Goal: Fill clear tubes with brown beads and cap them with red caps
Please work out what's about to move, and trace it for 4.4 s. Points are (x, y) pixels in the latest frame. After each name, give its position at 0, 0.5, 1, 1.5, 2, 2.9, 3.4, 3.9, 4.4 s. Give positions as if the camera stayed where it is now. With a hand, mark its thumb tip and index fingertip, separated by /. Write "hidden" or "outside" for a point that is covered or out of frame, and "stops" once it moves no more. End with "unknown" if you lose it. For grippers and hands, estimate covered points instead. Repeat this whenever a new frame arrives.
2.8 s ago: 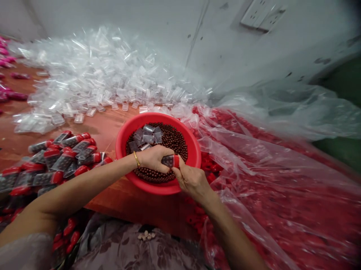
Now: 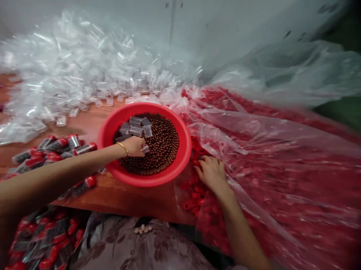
clear plastic tube: (145, 149) (160, 140) (161, 132) (152, 154) (148, 160) (159, 133) (150, 130) (155, 135) (153, 140)
red cap: hidden (203, 161) (207, 161) (189, 154) (194, 158) (196, 156) (170, 129) (167, 129) (161, 136)
left hand: (143, 154)/(142, 153) (163, 142)/(161, 145) (165, 136)/(160, 131) (146, 157)/(156, 150) (155, 159)/(148, 165) (163, 139)/(160, 132) (157, 138)/(155, 131) (159, 144)/(159, 138) (159, 147)/(157, 143)
right hand: (196, 164)/(199, 163) (201, 162)/(200, 160) (212, 160)/(201, 156) (188, 158)/(182, 153) (196, 161)/(188, 156) (199, 157)/(192, 153) (165, 133)/(164, 132) (168, 130)/(162, 128) (159, 142)/(155, 129)

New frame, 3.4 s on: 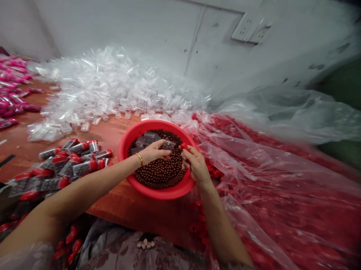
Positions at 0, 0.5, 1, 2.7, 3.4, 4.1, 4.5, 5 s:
clear plastic tube: (168, 146) (172, 151) (169, 154) (86, 158) stops
red cap: (184, 147) (182, 147) (175, 152) (95, 156) stops
clear plastic tube: hidden hidden hidden (137, 152) (144, 154) (168, 160) (176, 145) (172, 152)
left hand: (175, 153)/(172, 147) (175, 159)/(175, 154) (174, 162)/(172, 158) (100, 157)/(101, 146) (142, 158)/(140, 160) (172, 161)/(169, 161) (177, 154)/(178, 146) (177, 159)/(174, 152)
right hand: (183, 150)/(180, 149) (184, 148)/(178, 145) (175, 158)/(172, 146) (206, 174)/(200, 170) (188, 161)/(186, 164) (191, 160)/(189, 161) (194, 159)/(192, 157) (197, 153)/(196, 152)

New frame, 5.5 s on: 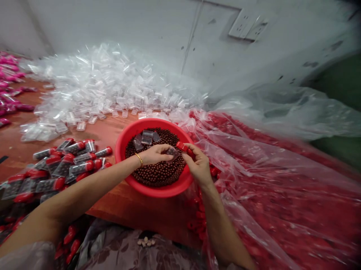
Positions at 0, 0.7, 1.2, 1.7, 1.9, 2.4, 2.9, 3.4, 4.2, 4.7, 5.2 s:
clear plastic tube: (173, 152) (172, 149) (167, 152) (164, 156) (170, 161) (165, 168) hidden hidden hidden hidden hidden
red cap: (182, 146) (182, 142) (172, 150) (170, 156) (175, 160) (169, 168) hidden hidden hidden hidden hidden
clear plastic tube: hidden hidden hidden hidden hidden (152, 151) (152, 151) (152, 151) (155, 162) (172, 154) (171, 147)
left hand: (177, 160)/(177, 155) (177, 154)/(175, 151) (171, 158)/(171, 154) (169, 164)/(168, 161) (172, 169)/(170, 166) (168, 173)/(167, 167) unknown
right hand: (183, 153)/(181, 145) (185, 147)/(179, 140) (177, 158)/(171, 145) (174, 165)/(168, 151) (182, 158)/(173, 155) (173, 145)/(171, 133) (208, 172)/(204, 168) (209, 179)/(211, 177) (209, 185)/(210, 181) (207, 180)/(207, 172) (223, 171)/(219, 169)

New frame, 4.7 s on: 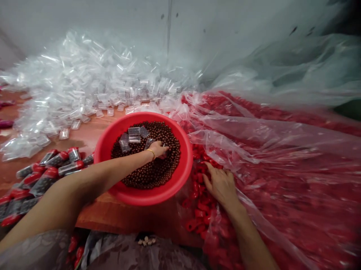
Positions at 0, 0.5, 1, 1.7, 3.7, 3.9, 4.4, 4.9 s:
clear plastic tube: (165, 149) (157, 144) (158, 143) (158, 142) (152, 145) (150, 150) (152, 144) (154, 149)
red cap: hidden (221, 166) (186, 157) (183, 151) (161, 142) (156, 149) (164, 141) (161, 142)
left hand: (171, 149)/(169, 149) (160, 151)/(159, 143) unknown
right hand: (206, 172)/(206, 163) (220, 164)/(215, 161) (189, 152)/(184, 149) (184, 150)/(178, 147) (155, 149)/(158, 141) (150, 157)/(152, 150) (160, 143)/(161, 145) (164, 145)/(160, 138)

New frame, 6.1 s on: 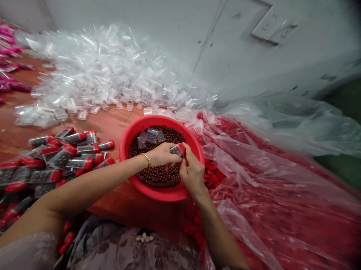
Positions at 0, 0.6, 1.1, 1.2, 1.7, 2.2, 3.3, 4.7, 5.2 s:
clear plastic tube: (176, 151) (179, 159) (175, 168) (174, 170) (135, 153) hidden hidden hidden hidden
red cap: (182, 149) (186, 159) (182, 169) (179, 169) (143, 149) hidden hidden hidden hidden
clear plastic tube: hidden hidden hidden hidden (142, 142) (142, 142) (150, 151) (170, 138) (172, 138)
red cap: hidden hidden hidden hidden hidden hidden (195, 165) hidden (193, 128)
left hand: (181, 161)/(180, 158) (183, 171)/(182, 167) (176, 175)/(173, 174) (174, 174)/(172, 172) (159, 160)/(152, 156) unknown
right hand: (184, 158)/(184, 141) (190, 167)/(184, 155) (188, 141)/(174, 134) (183, 143)/(172, 136) (215, 164)/(207, 159) (211, 179)/(210, 178) (192, 166)/(187, 158) (172, 148)/(171, 146) (181, 129)/(180, 129)

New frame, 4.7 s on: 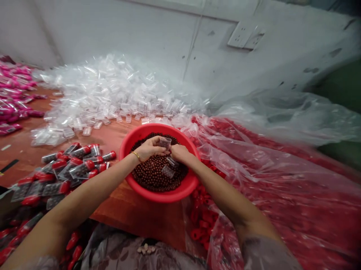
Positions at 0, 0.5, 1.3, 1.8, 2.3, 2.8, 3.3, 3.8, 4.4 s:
clear plastic tube: (164, 143) (166, 143) (165, 143) (169, 150) (166, 147) (166, 149) (165, 152) stops
red cap: hidden (184, 132) (181, 137) (186, 137) (173, 143) (172, 143) (172, 146) (175, 148) (172, 150)
left hand: (168, 150)/(167, 142) (169, 150)/(168, 142) (170, 151)/(168, 144) (171, 156)/(172, 151) (171, 154)/(168, 149) (171, 156)/(169, 152) (173, 160)/(173, 153) (172, 159)/(171, 155) (169, 160)/(168, 157)
right hand: (170, 153)/(170, 151) (174, 133)/(173, 134) (170, 137)/(172, 140) (187, 132)/(186, 131) (174, 141)/(166, 143) (173, 148)/(169, 140) (172, 149)/(166, 145) (176, 148)/(169, 146) (172, 151)/(167, 146)

